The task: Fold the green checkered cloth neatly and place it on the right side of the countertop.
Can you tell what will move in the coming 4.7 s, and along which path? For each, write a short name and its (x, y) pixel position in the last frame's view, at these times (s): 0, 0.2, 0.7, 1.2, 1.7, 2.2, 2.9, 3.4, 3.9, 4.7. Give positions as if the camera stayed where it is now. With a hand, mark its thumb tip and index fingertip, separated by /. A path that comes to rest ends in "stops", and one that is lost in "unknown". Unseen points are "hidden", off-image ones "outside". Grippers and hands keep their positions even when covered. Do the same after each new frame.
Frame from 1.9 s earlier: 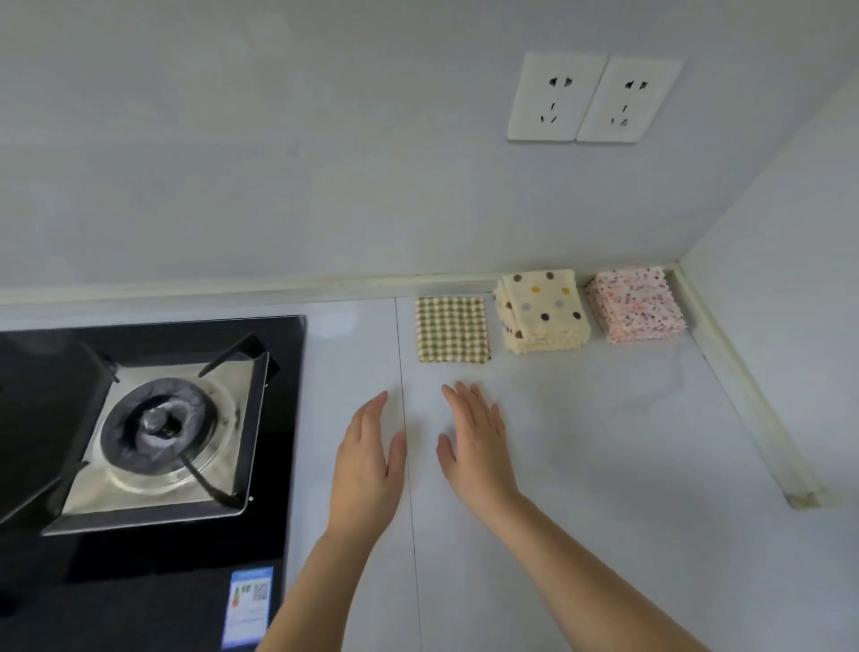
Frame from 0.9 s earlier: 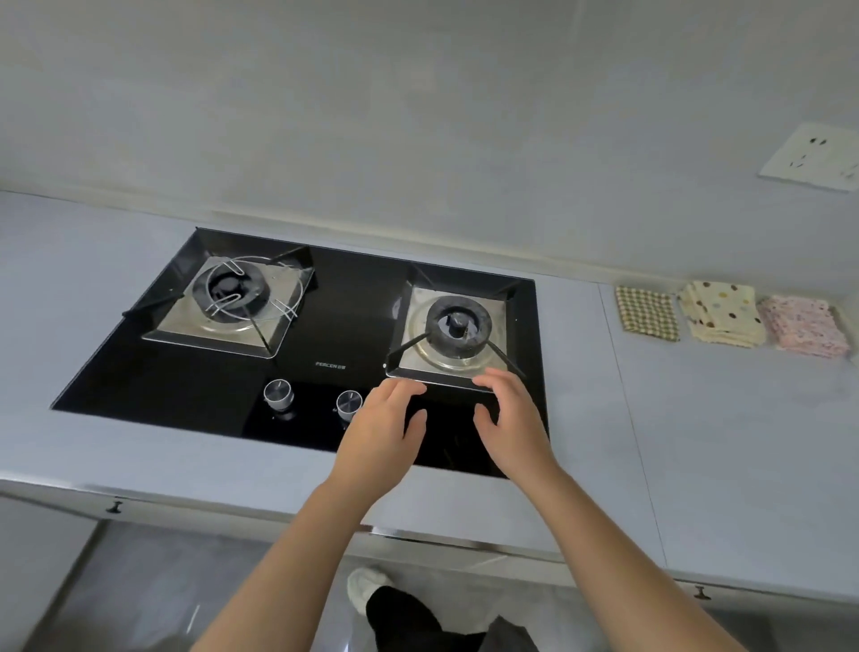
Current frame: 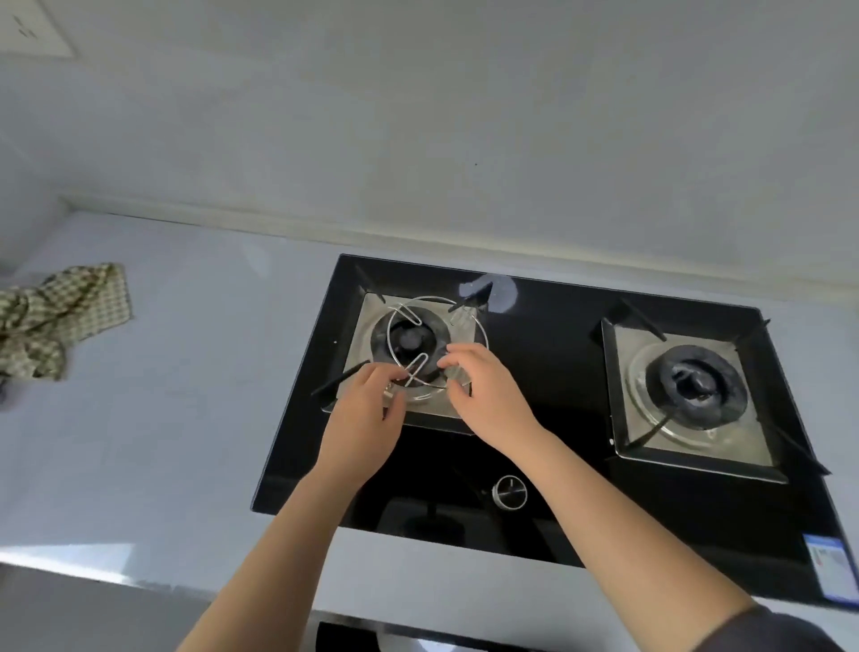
green checkered cloth: (89, 297) (89, 297) (89, 297) (89, 297) (96, 310) (87, 315) (162, 351) (186, 376) (181, 392) (156, 398)
left hand: (403, 388)/(408, 370) (323, 384)/(334, 370) (101, 386)/(116, 371) (53, 361)/(59, 347) (51, 355)/(55, 342) (52, 365)/(54, 350) (45, 360)/(41, 350) (119, 411)/(143, 391) (131, 406)/(115, 407) (54, 367)/(51, 367)
right hand: (450, 376)/(438, 362) (377, 379)/(367, 364) (207, 379)/(196, 368) (91, 341)/(91, 319) (103, 358)/(115, 344) (118, 359)/(113, 333) (197, 383)/(196, 383) (186, 387)/(196, 394) (167, 399)/(185, 389) (178, 372)/(185, 396)

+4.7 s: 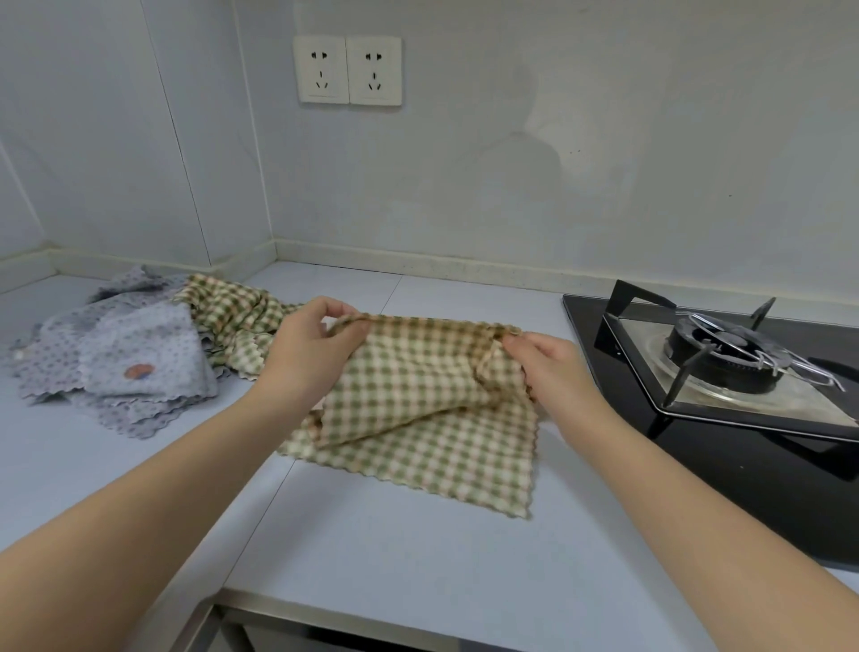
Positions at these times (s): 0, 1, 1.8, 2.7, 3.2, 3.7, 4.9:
green checkered cloth: (419, 403) (448, 413) (439, 366) (438, 401) (441, 403) (440, 402) (455, 401)
left hand: (366, 316)/(362, 316) (426, 420)/(416, 395) (412, 417)/(421, 377) (362, 365)/(351, 386) (348, 357)/(336, 378) (351, 354)/(342, 343) (430, 422)/(439, 403)
right hand: (505, 337)/(513, 368) (477, 373)/(471, 361) (507, 378)/(487, 366) (525, 354)/(532, 383) (533, 358)/(540, 383) (536, 355)/(545, 359) (472, 398)/(465, 361)

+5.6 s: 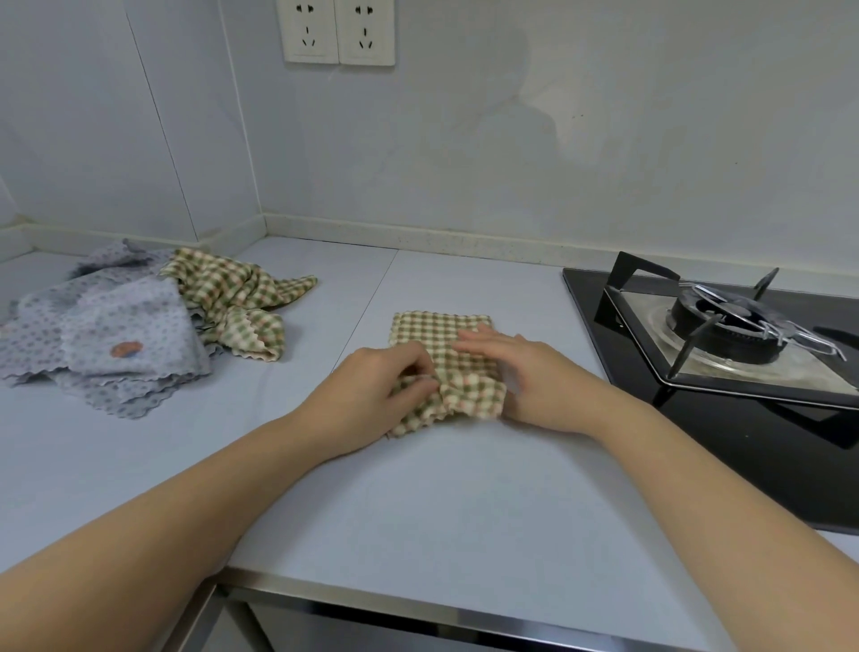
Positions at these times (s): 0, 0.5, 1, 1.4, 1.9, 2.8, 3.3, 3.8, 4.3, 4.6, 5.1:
green checkered cloth: (444, 370) (448, 369) (434, 365) (445, 379) (434, 339) (484, 362) (464, 396) (450, 367) (477, 351) (470, 353) (440, 361)
left hand: (435, 381)/(431, 383) (376, 378)/(408, 341) (396, 328)/(382, 356) (429, 367)/(423, 318) (395, 330)/(406, 346) (443, 351)/(424, 337) (427, 422)/(431, 427) (408, 326)/(403, 317) (447, 374)/(444, 388) (445, 340)/(464, 348) (402, 310)/(419, 319)
right hand: (488, 390)/(450, 339) (481, 364)/(449, 351) (476, 341)/(484, 362) (474, 348)/(476, 321) (462, 369)/(460, 319) (517, 284)/(511, 310) (473, 311)/(473, 338) (478, 313)/(462, 329) (521, 301)/(510, 324) (507, 298)/(495, 320) (483, 308)/(463, 314)

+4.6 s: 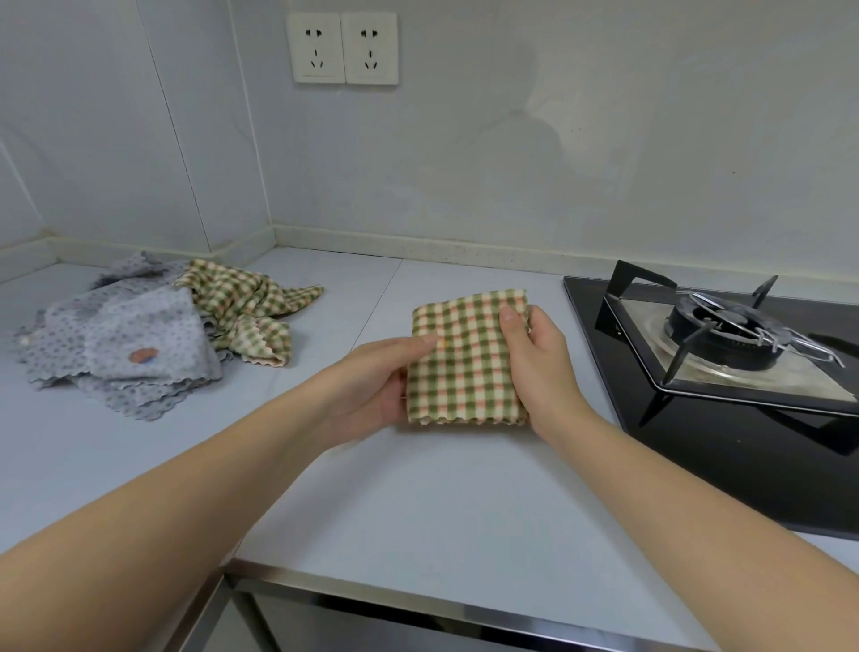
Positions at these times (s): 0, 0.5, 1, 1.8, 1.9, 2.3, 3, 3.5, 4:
green checkered cloth: (467, 359) (439, 367) (436, 363) (442, 364) (444, 365) (490, 292) outside outside outside
left hand: (442, 346)/(461, 354) (402, 318)/(418, 326) (398, 300)/(413, 306) (412, 329)/(430, 336) (419, 330)/(429, 338) (471, 248)/(480, 248) outside outside outside
right hand: (503, 306)/(492, 327) (480, 316)/(460, 321) (480, 305)/(462, 300) (472, 335)/(463, 349) (470, 337)/(467, 356) (509, 256)/(498, 268) outside outside outside

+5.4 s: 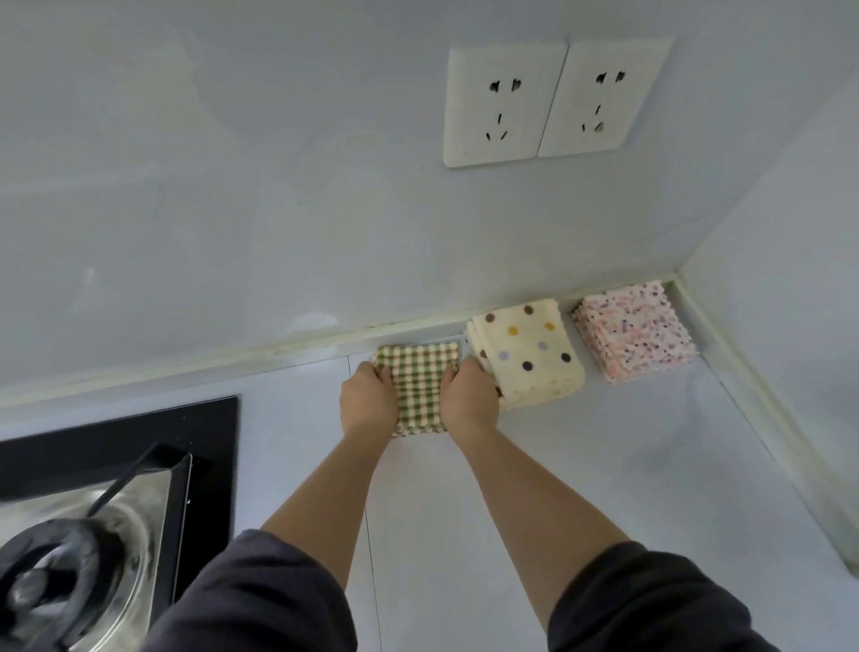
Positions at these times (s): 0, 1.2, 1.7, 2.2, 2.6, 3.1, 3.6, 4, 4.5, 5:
green checkered cloth: (417, 386) (417, 378) (430, 361) (430, 361) (430, 361) (430, 361) hidden hidden hidden hidden
left hand: (377, 368)/(377, 387) (409, 398)/(391, 356) (288, 600)/(287, 537) outside outside outside outside outside outside outside
right hand: (455, 363)/(458, 375) (431, 403)/(432, 353) (359, 564)/(365, 491) outside outside outside outside outside outside outside

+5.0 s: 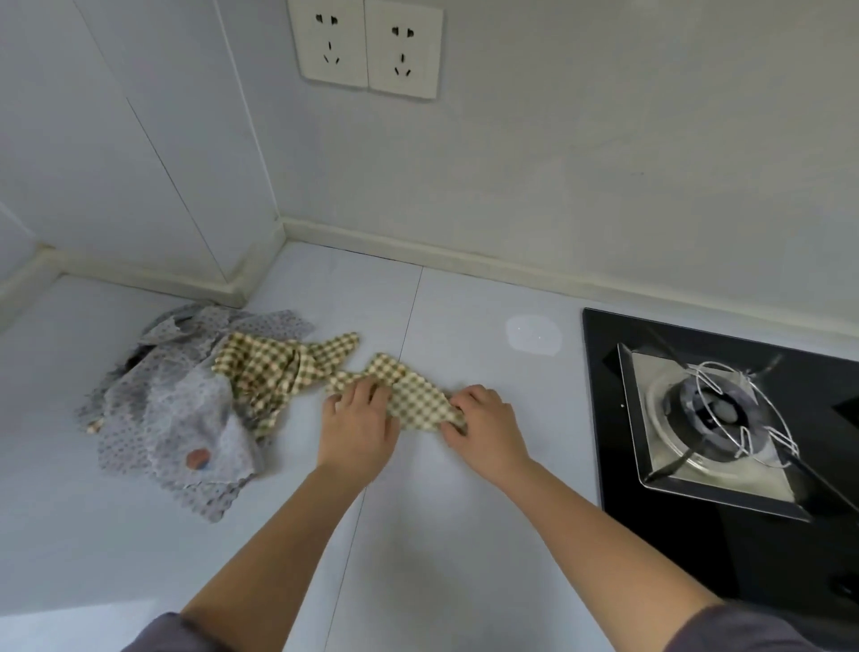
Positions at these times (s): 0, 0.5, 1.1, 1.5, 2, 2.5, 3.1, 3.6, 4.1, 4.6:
green checkered cloth: (400, 395) (410, 393) (450, 461) (458, 485) (451, 482) (446, 469) (440, 451) (453, 438) (450, 460) (450, 464)
left hand: (387, 423)/(381, 400) (386, 408)/(389, 406) (401, 446)/(415, 452) (390, 425)/(408, 435) (443, 467)/(428, 449) (466, 510)/(455, 505) (449, 467)/(441, 477) (374, 446)/(390, 433) (366, 427)/(355, 458) (358, 433)/(355, 460)
right hand: (442, 420)/(449, 401) (451, 416)/(454, 410) (511, 449)/(504, 452) (545, 465)/(513, 447) (506, 462)/(496, 456) (514, 463)/(497, 427) (505, 470)/(479, 435) (531, 452)/(522, 449) (537, 441)/(535, 464) (536, 439)/(534, 457)

